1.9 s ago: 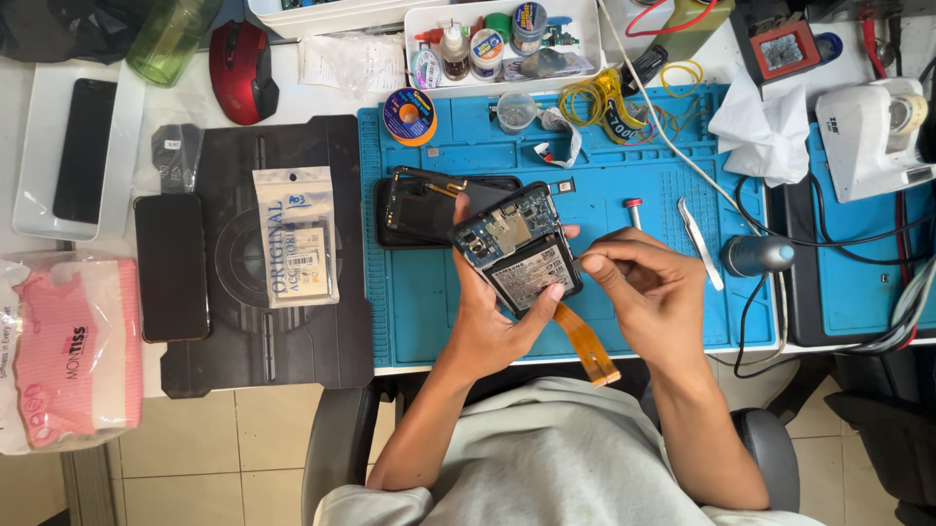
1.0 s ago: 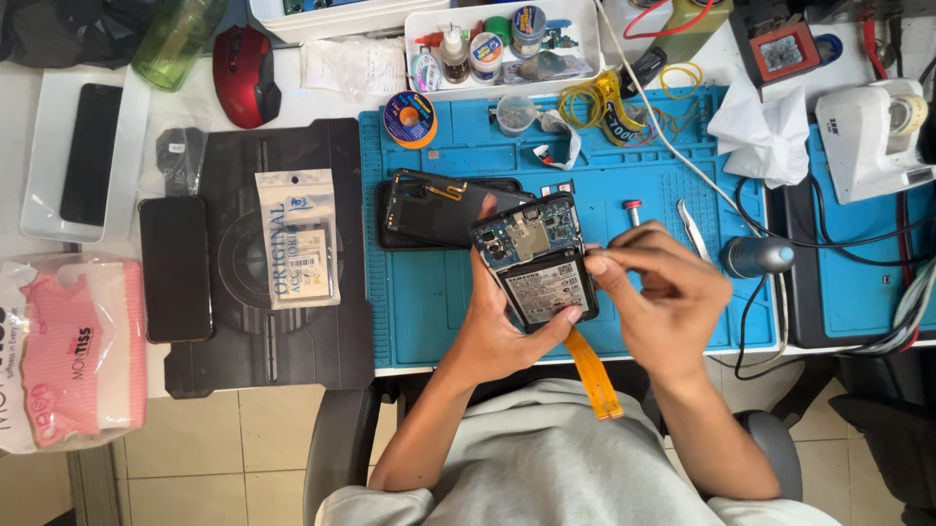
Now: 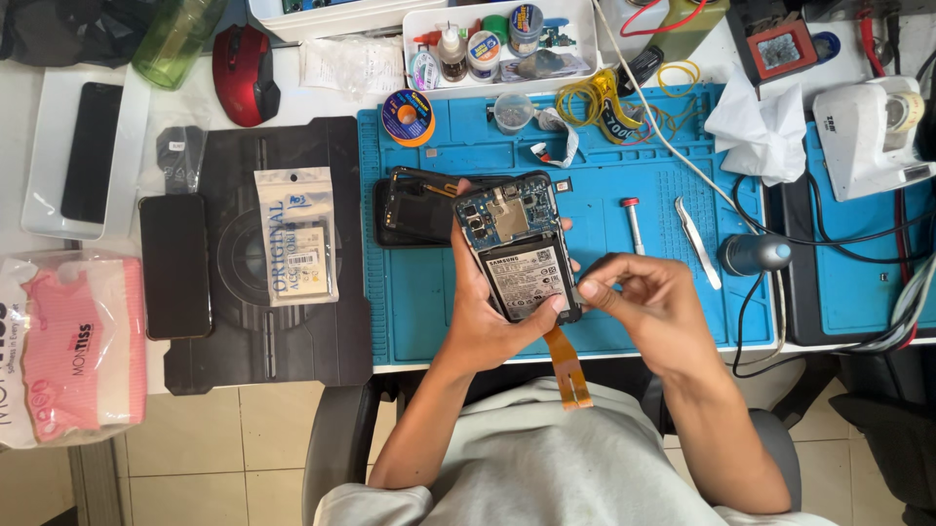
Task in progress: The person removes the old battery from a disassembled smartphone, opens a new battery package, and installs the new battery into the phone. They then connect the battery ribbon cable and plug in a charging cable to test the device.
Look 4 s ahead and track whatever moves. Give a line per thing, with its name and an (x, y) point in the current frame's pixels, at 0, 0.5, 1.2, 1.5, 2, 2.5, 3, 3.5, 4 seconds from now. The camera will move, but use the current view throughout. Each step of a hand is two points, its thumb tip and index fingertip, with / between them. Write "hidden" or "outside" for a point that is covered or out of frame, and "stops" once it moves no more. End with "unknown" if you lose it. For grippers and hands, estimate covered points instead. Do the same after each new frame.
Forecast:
disassembled smartphone: (518, 253) (514, 244) (535, 261) (535, 248) (502, 216) (525, 263) (529, 271) (535, 279) (542, 291)
old phone battery: (526, 281) (528, 270) (541, 287) (545, 272) (525, 229) (552, 254) (556, 261) (564, 271) (570, 283)
small pry pick: (578, 288) (578, 265) (582, 234) (581, 232) (595, 269) hidden hidden hidden hidden
left hand: (559, 298)/(468, 188) (559, 287)/(470, 184) (575, 311)/(502, 193) (568, 295)/(500, 193) (480, 254)/(476, 189) (555, 314)/(487, 205) (561, 324)/(500, 215) (560, 332)/(507, 223) (567, 350)/(515, 234)
right hand: (583, 289)/(583, 286) (584, 270)/(587, 261) (591, 246)/(589, 249) (597, 227)/(599, 230) (592, 288)/(598, 275) (633, 284)/(625, 275) (624, 292)/(616, 281) (625, 293)/(616, 282) (637, 314)/(630, 297)

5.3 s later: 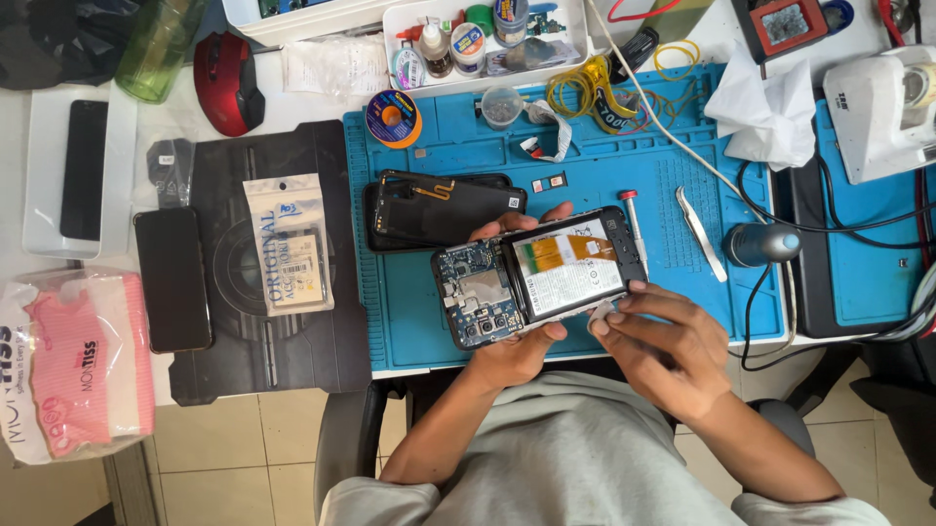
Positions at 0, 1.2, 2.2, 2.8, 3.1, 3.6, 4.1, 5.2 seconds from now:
disassembled smartphone: (538, 278) (533, 282) (521, 272) (526, 275) (525, 275) (516, 268) (510, 271) (508, 267)
old phone battery: (567, 267) (559, 274) (547, 259) (550, 262) (549, 261) (544, 260) (534, 267) (526, 261)
small pry pick: (601, 310) (559, 328) (555, 313) (568, 308) (566, 305) (573, 305) hidden hidden
left hand: (568, 334)/(502, 224) (564, 339)/(498, 232) (546, 321)/(486, 227) (558, 327)/(491, 228) (559, 316)/(490, 228) (531, 319)/(475, 214) (526, 331)/(479, 208) (539, 298)/(478, 216)
right hand: (589, 322)/(606, 331) (594, 341)/(578, 319) (559, 320)/(557, 310) (569, 303)/(572, 308) (566, 309)/(571, 317) (578, 296)/(592, 309) (557, 319)/(561, 286) (550, 288)/(548, 267)

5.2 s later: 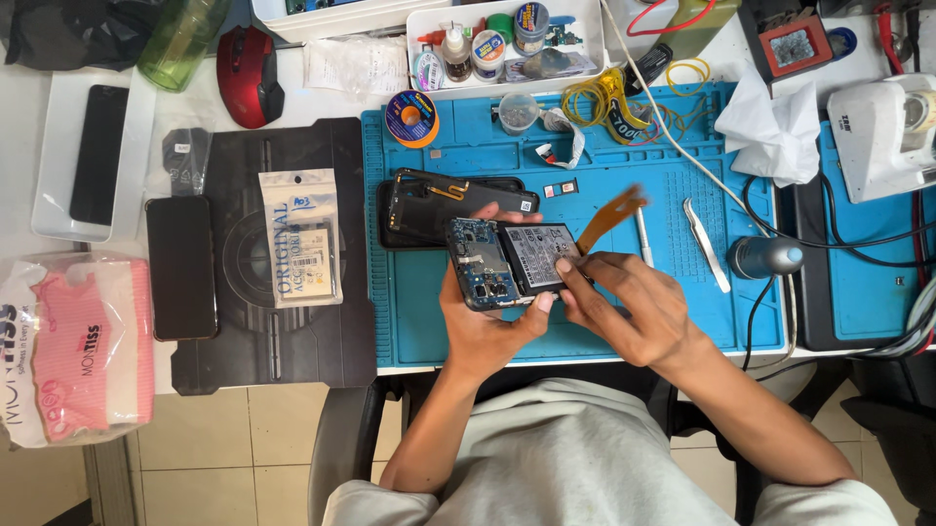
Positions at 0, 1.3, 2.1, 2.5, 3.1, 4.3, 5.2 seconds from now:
disassembled smartphone: (524, 263) (512, 257) (521, 310) (538, 307) (547, 300) stops
old phone battery: (543, 257) (840, 249) (626, 239) (618, 246) (634, 219) (644, 243) (644, 243)
white ORIGINAL battery package: (301, 238) (301, 238) (301, 238) (301, 238) (301, 238) (443, 267) (506, 229)
new phone battery: (304, 260) (304, 260) (304, 260) (304, 260) hidden (445, 288) hidden
left hand: (554, 294)/(497, 211) (522, 275)/(497, 206) (509, 354)/(474, 262) (517, 351)/(485, 274) (361, 254)/(308, 207) (430, 236)/(438, 222) (590, 261)/(562, 250)
right hand: (564, 285)/(565, 263) (871, 286)/(799, 280) (657, 227)/(662, 202) (633, 256)/(625, 234) (618, 230)/(610, 219) (601, 222)/(595, 188) (598, 263)/(625, 275)

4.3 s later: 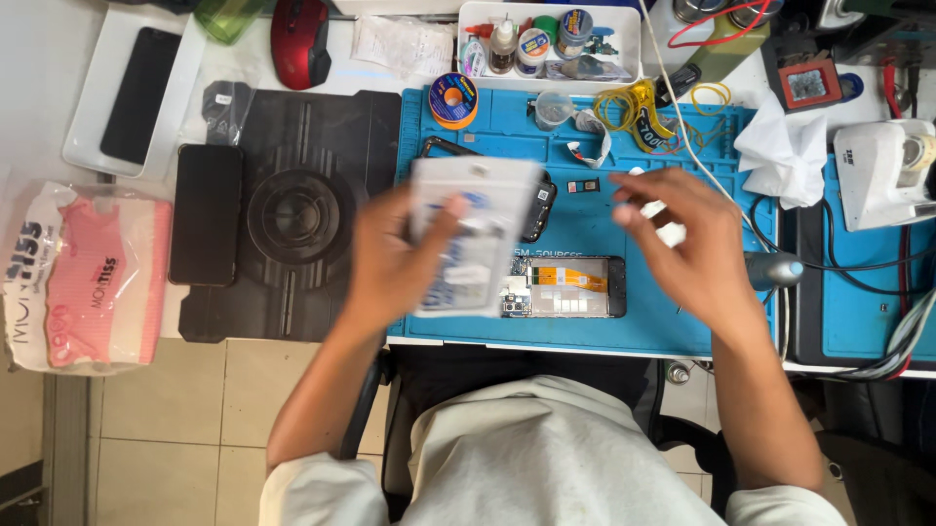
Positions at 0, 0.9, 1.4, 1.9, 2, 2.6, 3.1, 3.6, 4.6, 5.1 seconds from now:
white ORIGINAL battery package: (468, 237) (546, 188) (578, 177) (582, 164) (602, 157) (582, 198) (579, 201) (566, 200) (305, 195) (305, 195)
new phone battery: (465, 260) hidden hidden hidden hidden hidden hidden (565, 203) (577, 220) (595, 257)
translucent anti-static sleeve: hidden hidden hidden hidden hidden hidden hidden hidden (583, 214) (602, 252)
left hand: (458, 206)/(465, 196) (618, 229)/(590, 221) (616, 232)/(597, 210) (594, 213)/(577, 203) (597, 213)/(583, 203) (569, 239)/(610, 151) (571, 243)/(626, 155) (512, 250)/(541, 144) (428, 227)/(396, 168) (592, 229)/(587, 204)
right hand: (618, 212)/(615, 179) (622, 236)/(649, 245) (626, 228)/(627, 184) (635, 179)/(653, 176) (656, 178)/(674, 176) (630, 227)/(606, 199) (599, 222)/(598, 206) (630, 208)/(637, 206) (662, 202)/(636, 184) (636, 239)/(638, 209)

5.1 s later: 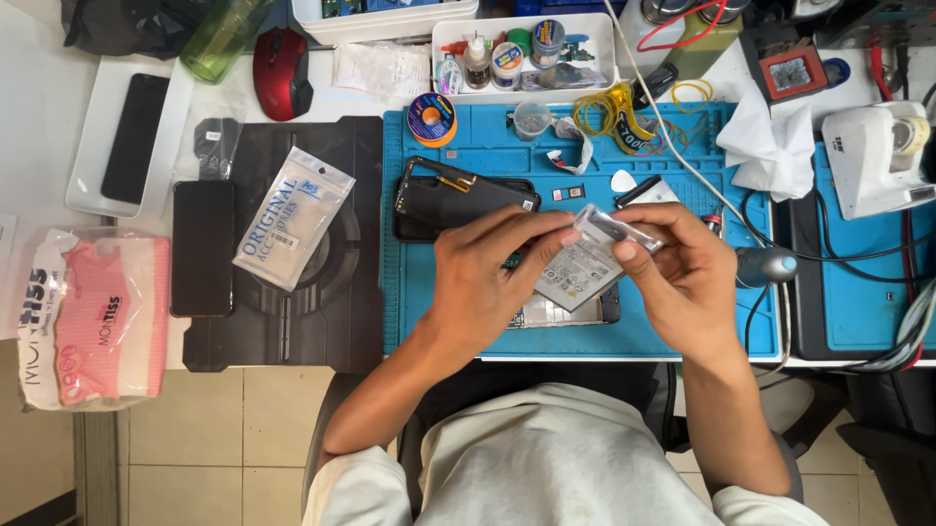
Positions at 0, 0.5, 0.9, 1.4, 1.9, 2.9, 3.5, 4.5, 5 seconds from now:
new phone battery: (581, 266) (603, 278) (599, 288) (623, 290) (637, 298) (604, 293) (603, 267) (275, 279) (236, 306)
translucent anti-static sleeve: (585, 260) (604, 272) (598, 283) (620, 286) (634, 293) (600, 290) (602, 265) (290, 271) (353, 224)
left hand: (570, 239)/(564, 215) (560, 257)/(589, 232) (583, 242)/(575, 236) (567, 257)/(568, 228) (578, 279)/(590, 256) (592, 253)/(586, 239) (559, 245)/(564, 228) (238, 303)/(233, 296) (180, 280)/(188, 273)
right hand: (619, 246)/(620, 216) (635, 250)/(628, 231) (641, 248)/(626, 233) (657, 249)/(650, 228) (658, 251)/(667, 196) (590, 308)/(623, 213) (602, 286)/(633, 207) (279, 265)/(256, 228) (295, 203)/(294, 148)

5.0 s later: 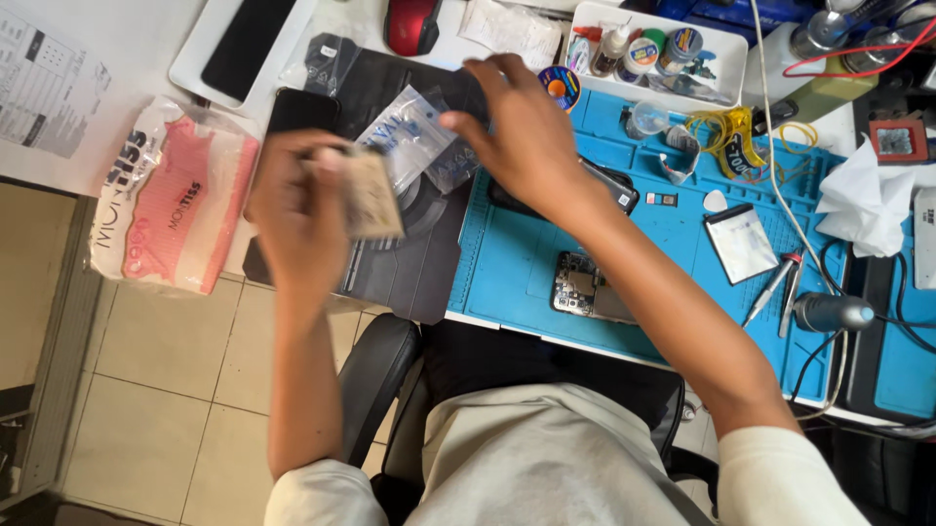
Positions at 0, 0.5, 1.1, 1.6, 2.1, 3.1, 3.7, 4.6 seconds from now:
new phone battery: (366, 194) (666, 254) (593, 267) (526, 247) (622, 233) (672, 249) (676, 252) (679, 280)
left hand: (329, 149)/(333, 146) (702, 234)/(701, 206) (624, 258)/(616, 231) (539, 227)/(530, 195) (642, 281)/(639, 278) (677, 319)/(685, 309) (681, 317)/(700, 316) (688, 350)/(713, 351)
right hand: (448, 113)/(473, 56) (731, 260)/(715, 250) (705, 228)/(694, 216) (509, 145)/(497, 132) (700, 289)/(689, 265) (732, 327)/(722, 308) (732, 346)/(735, 310) (759, 347)/(751, 320)

